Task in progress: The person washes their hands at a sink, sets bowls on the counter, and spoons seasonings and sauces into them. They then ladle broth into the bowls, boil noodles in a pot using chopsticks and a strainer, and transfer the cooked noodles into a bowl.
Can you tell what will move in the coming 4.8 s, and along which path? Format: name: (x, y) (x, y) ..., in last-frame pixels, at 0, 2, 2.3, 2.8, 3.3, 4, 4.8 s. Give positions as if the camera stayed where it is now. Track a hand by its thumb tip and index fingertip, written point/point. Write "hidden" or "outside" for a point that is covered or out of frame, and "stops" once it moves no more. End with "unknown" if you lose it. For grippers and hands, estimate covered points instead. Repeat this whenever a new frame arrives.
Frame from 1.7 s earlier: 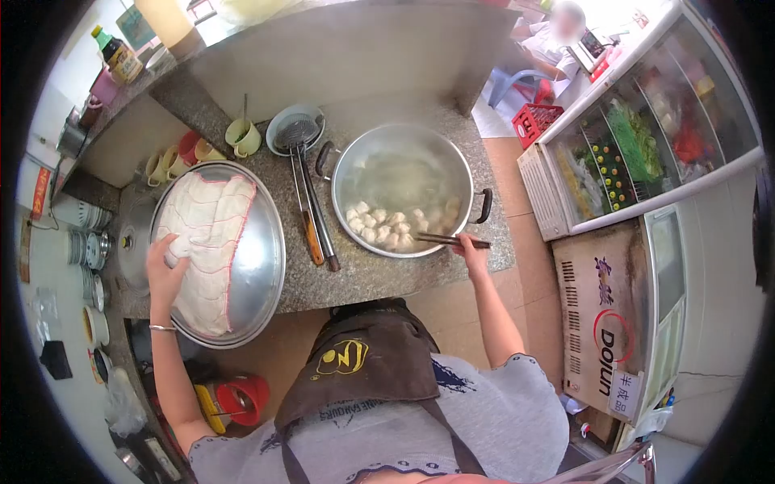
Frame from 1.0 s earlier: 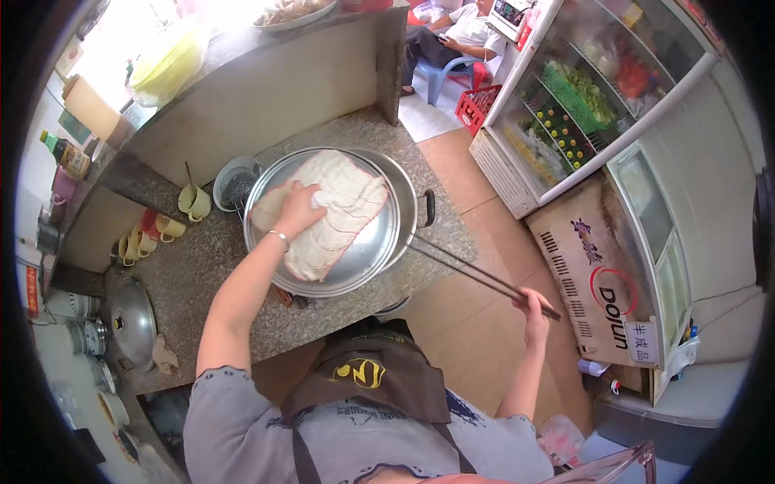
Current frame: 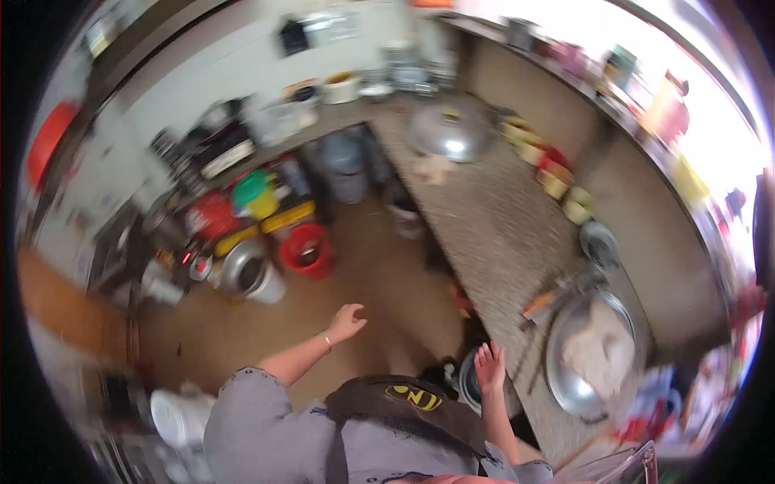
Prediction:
left hand: (365, 322)/(361, 306) (118, 298)/(121, 300) (99, 266)/(101, 266) (117, 229)/(120, 228) stops
right hand: (505, 349)/(492, 342) (130, 248)/(132, 250) (102, 230)/(104, 231) (116, 218)/(119, 214) (124, 232)/(126, 234) (123, 230)/(125, 230) (111, 224)/(111, 221)

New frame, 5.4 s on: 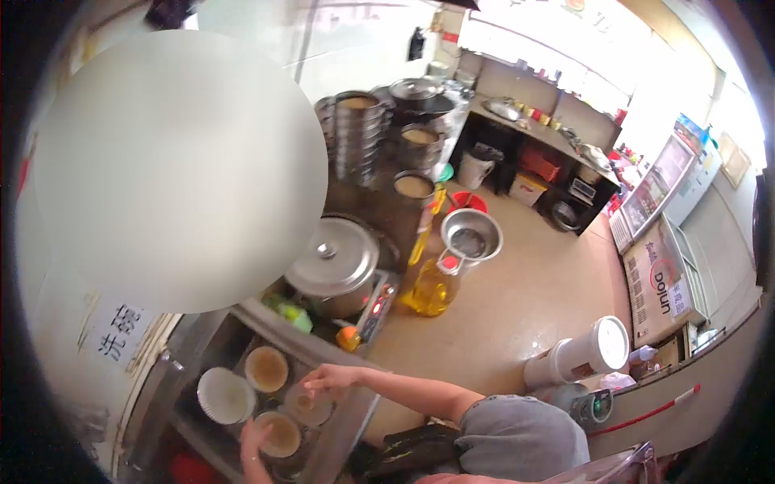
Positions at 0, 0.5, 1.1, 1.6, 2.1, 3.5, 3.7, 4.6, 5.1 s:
white ceramic bowl: hidden hidden hidden hidden (468, 70) (437, 67) (439, 63) (522, 92) (555, 116)
left hand: (274, 428)/(251, 416) (421, 312)/(398, 305) (542, 210)/(536, 206) (539, 192)/(532, 193) (510, 166)/(501, 170) (465, 96)/(462, 100) (464, 96)/(461, 99) (512, 102)/(512, 103) (538, 116)/(540, 115)
right hand: (312, 389)/(308, 392) (658, 274)/(652, 281) (659, 156)/(654, 157) (626, 122)/(625, 118) (559, 180)/(557, 183) (439, 78)/(440, 81) (439, 71)/(440, 73) (530, 98)/(532, 102) (562, 122)/(564, 127)

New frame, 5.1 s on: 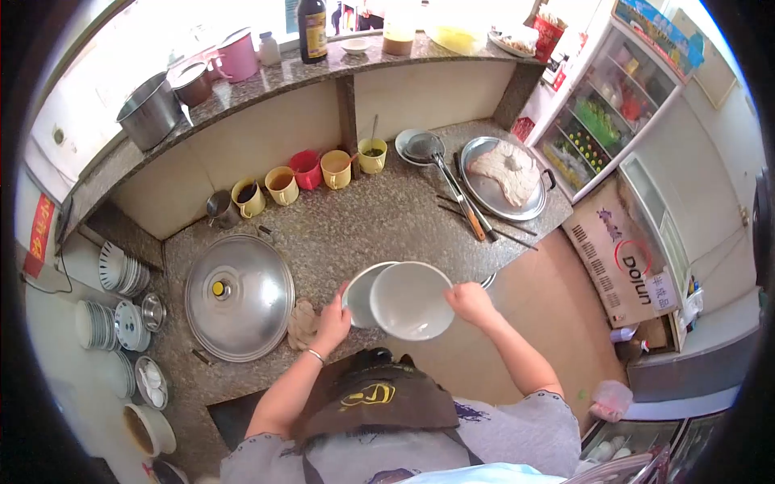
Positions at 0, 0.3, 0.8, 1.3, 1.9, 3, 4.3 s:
white ceramic bowl: (412, 300) (440, 261) (436, 227) (425, 230) (426, 222) stops
white ceramic bowl: (363, 296) (346, 263) (364, 255) stops
yellow mug of pale seasoning: (337, 168) (337, 168) (337, 168) (337, 168) (351, 180) (325, 251) (404, 196)
yellow mug's small pinkish spoon: (351, 161) (351, 161) (351, 161) (351, 161) (368, 172) (373, 231) (418, 205)
left hand: (344, 312)/(344, 286) (323, 283)/(320, 264) (352, 275)/(347, 271) (324, 237)/(310, 234) (348, 200)/(346, 205) (327, 274)/(326, 278) (400, 216)/(398, 222)
right hand: (446, 291)/(457, 298) (468, 262)/(476, 270) (453, 240)/(453, 251) (447, 242)/(450, 255) (405, 192)/(403, 178) (397, 229)/(391, 226) (444, 198)/(437, 184)

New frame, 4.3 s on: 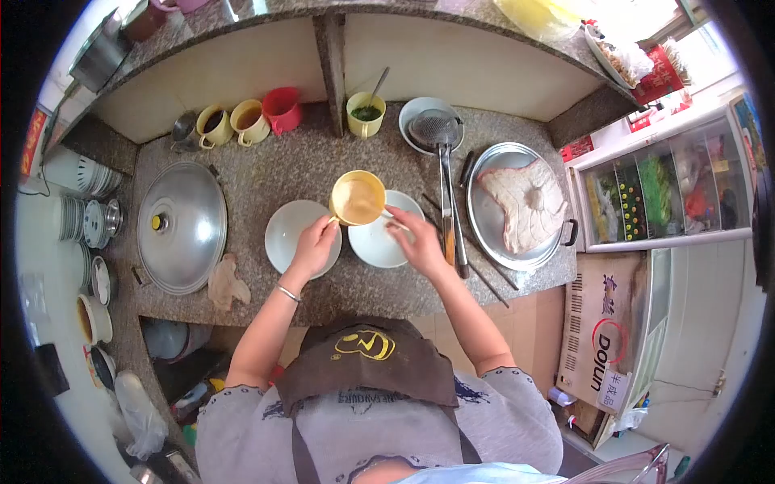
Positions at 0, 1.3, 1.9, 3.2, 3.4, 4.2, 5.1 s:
yellow mug of pale seasoning: (357, 198) (316, 110) stops
red plastic mug: (282, 109) (280, 121) (236, 182) (311, 234) (335, 231) (313, 188) (281, 114)
yellow mug's small pinkish spoon: (378, 211) (324, 114) stops
metal spoon: hidden hidden (262, 179) (362, 246) (402, 241) (345, 198) (287, 113)
left hand: (335, 226)/(333, 229) (271, 136)/(277, 139) (221, 210)/(229, 216) (283, 257)/(289, 266) (306, 253)/(310, 263) (285, 212)/(288, 224) (259, 134)/(260, 136)
right hand: (394, 233)/(394, 210) (417, 244)/(415, 239) (248, 187)/(254, 173) (383, 266)/(379, 262) (435, 268)/(428, 262) (356, 210)/(359, 189) (363, 261)/(366, 251)

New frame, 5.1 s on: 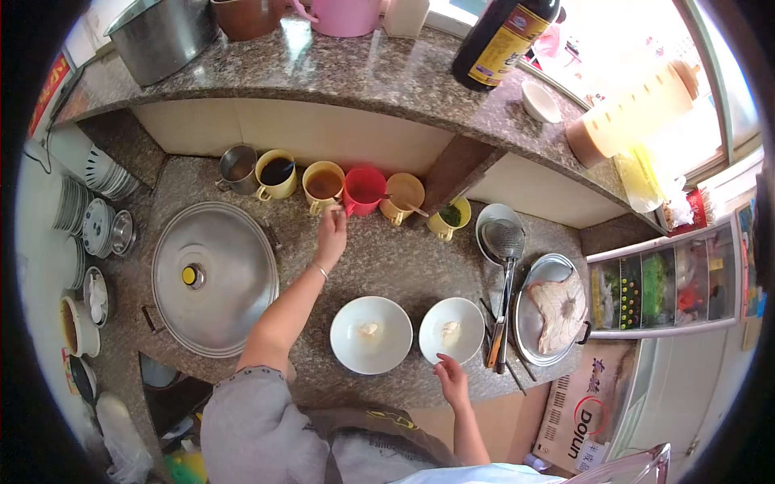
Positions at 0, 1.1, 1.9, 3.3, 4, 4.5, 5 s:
yellow mug of orange-brown sauce: (323, 185) (325, 325) (341, 354) (347, 365) (332, 355) (409, 364) (445, 356)
slender metal spoon: hidden (338, 349) (397, 371) (376, 383) (416, 372) (439, 376) (513, 363)
left hand: (342, 212)/(340, 213) (305, 361)/(306, 362) (320, 383)/(318, 384) (325, 392)/(325, 393) (312, 385)/(315, 385) (383, 389)/(380, 390) (423, 379)/(418, 382)
right hand: (438, 367)/(439, 356) (371, 356)/(368, 353) (441, 387)/(432, 382) (420, 396)/(414, 391) (450, 394)/(444, 388) (467, 388)/(461, 383) (525, 389)/(521, 384)

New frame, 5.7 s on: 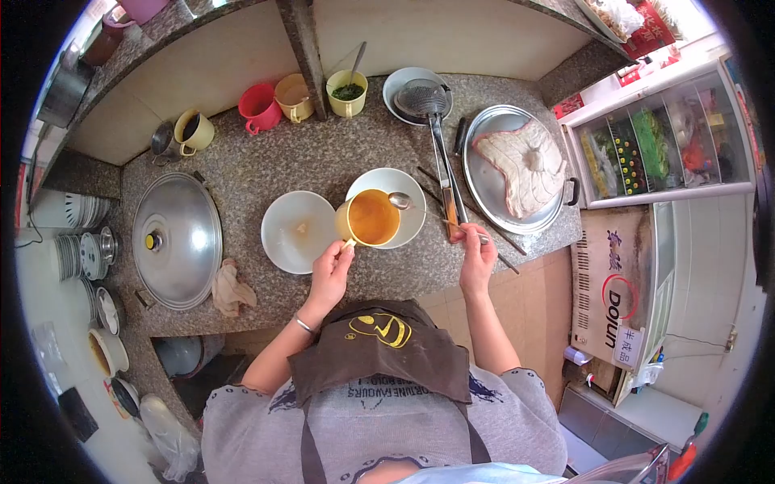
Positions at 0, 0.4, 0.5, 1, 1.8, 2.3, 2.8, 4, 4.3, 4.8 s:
yellow mug of orange-brown sauce: (371, 218) (353, 220) (347, 221) (232, 175) (221, 121) stops
yellow mug of dark soy sauce: (194, 132) (194, 132) (194, 132) (194, 132) (194, 129) (178, 146) (229, 237) (285, 260) (335, 241) (341, 229)
slender metal spoon: (430, 214) (427, 199) (413, 199) (228, 184) (223, 108) (223, 108) hidden hidden hidden hidden
dark-handled spoon: hidden hidden hidden hidden (180, 122) (161, 143) (193, 250) (272, 269) (348, 251) (411, 223)
left hand: (350, 251)/(353, 251) (332, 253)/(334, 258) (323, 253)/(327, 257) (218, 207)/(228, 210) (184, 146)/(187, 153) (160, 175)/(165, 178) (211, 274)/(214, 276) (269, 295)/(270, 295) (313, 273)/(310, 274) (318, 260)/(319, 261)
right hand: (473, 230)/(463, 226) (475, 232)/(467, 226) (466, 231)/(457, 225) (274, 232)/(274, 199) (340, 314)/(349, 304) (263, 243)/(270, 230) (255, 225)/(258, 219) (345, 244)/(349, 248) (399, 230)/(400, 240) (448, 227)/(448, 230)

